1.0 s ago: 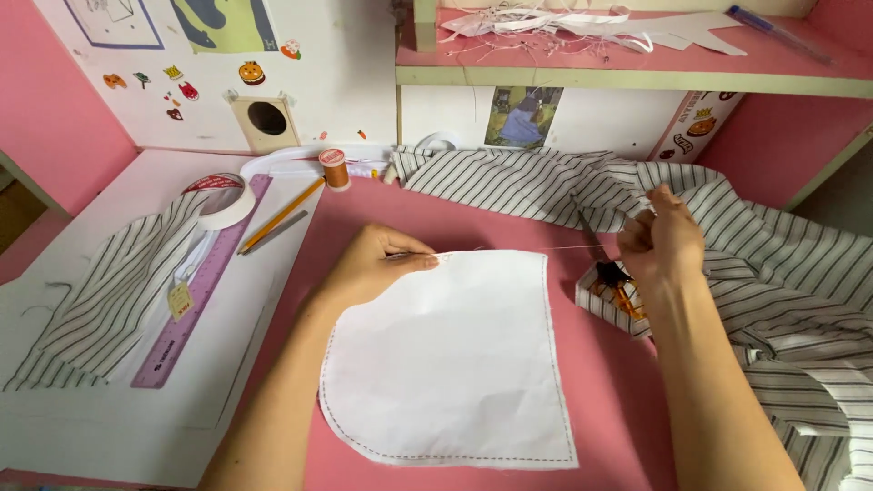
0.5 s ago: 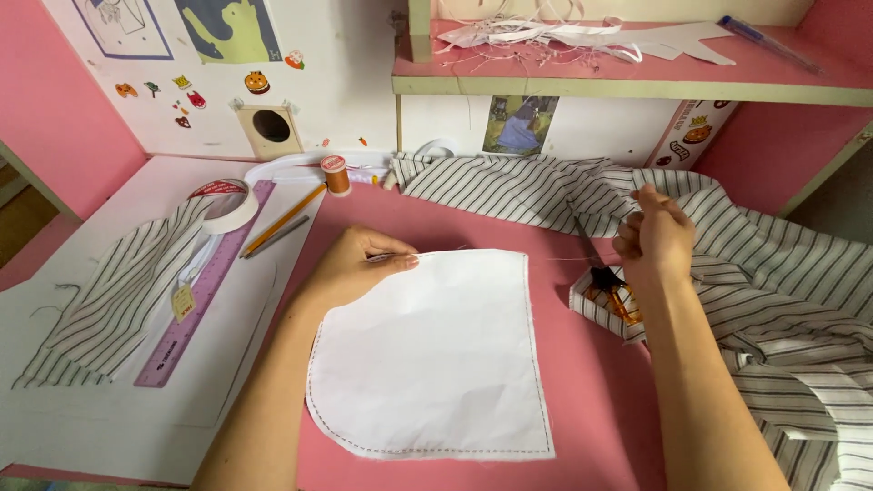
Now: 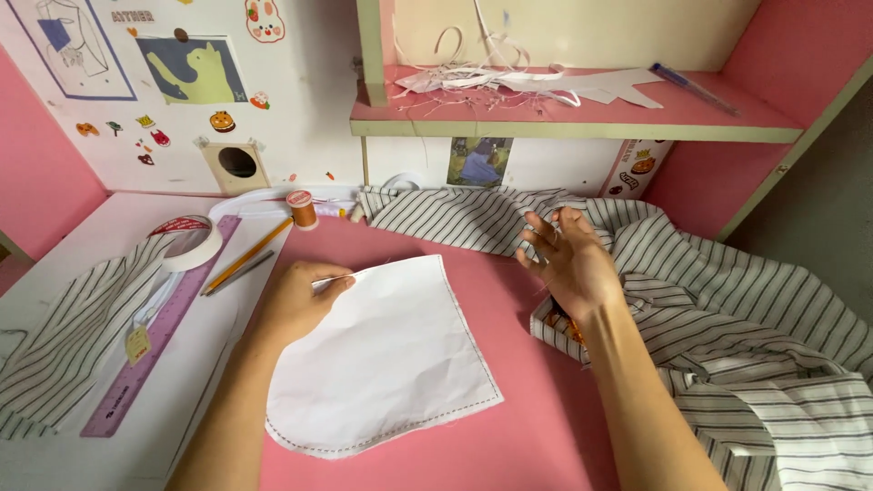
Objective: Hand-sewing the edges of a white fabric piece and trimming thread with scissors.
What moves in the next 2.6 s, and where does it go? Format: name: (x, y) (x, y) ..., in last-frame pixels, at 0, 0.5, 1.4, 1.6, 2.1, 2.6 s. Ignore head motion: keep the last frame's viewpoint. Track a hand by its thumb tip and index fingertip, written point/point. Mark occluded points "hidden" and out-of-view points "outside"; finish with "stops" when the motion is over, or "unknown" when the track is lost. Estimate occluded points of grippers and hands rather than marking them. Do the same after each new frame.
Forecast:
white fabric piece with dashed edging: (382, 357) (384, 364) (409, 381) (409, 384) (411, 383) (425, 369)
sewing needle with white thread: (554, 215) (560, 214) (425, 286) (426, 286) (424, 286) (426, 278)
left hand: (348, 281)/(357, 276) (353, 289)/(361, 279) (393, 291)/(396, 282) (397, 291)/(399, 282) (400, 289)/(401, 280) (404, 288)/(418, 285)
right hand: (568, 213)/(556, 219) (570, 207)/(561, 218) (424, 296)/(425, 296) (423, 296)/(422, 301) (422, 295)/(418, 304) (428, 280)/(424, 292)

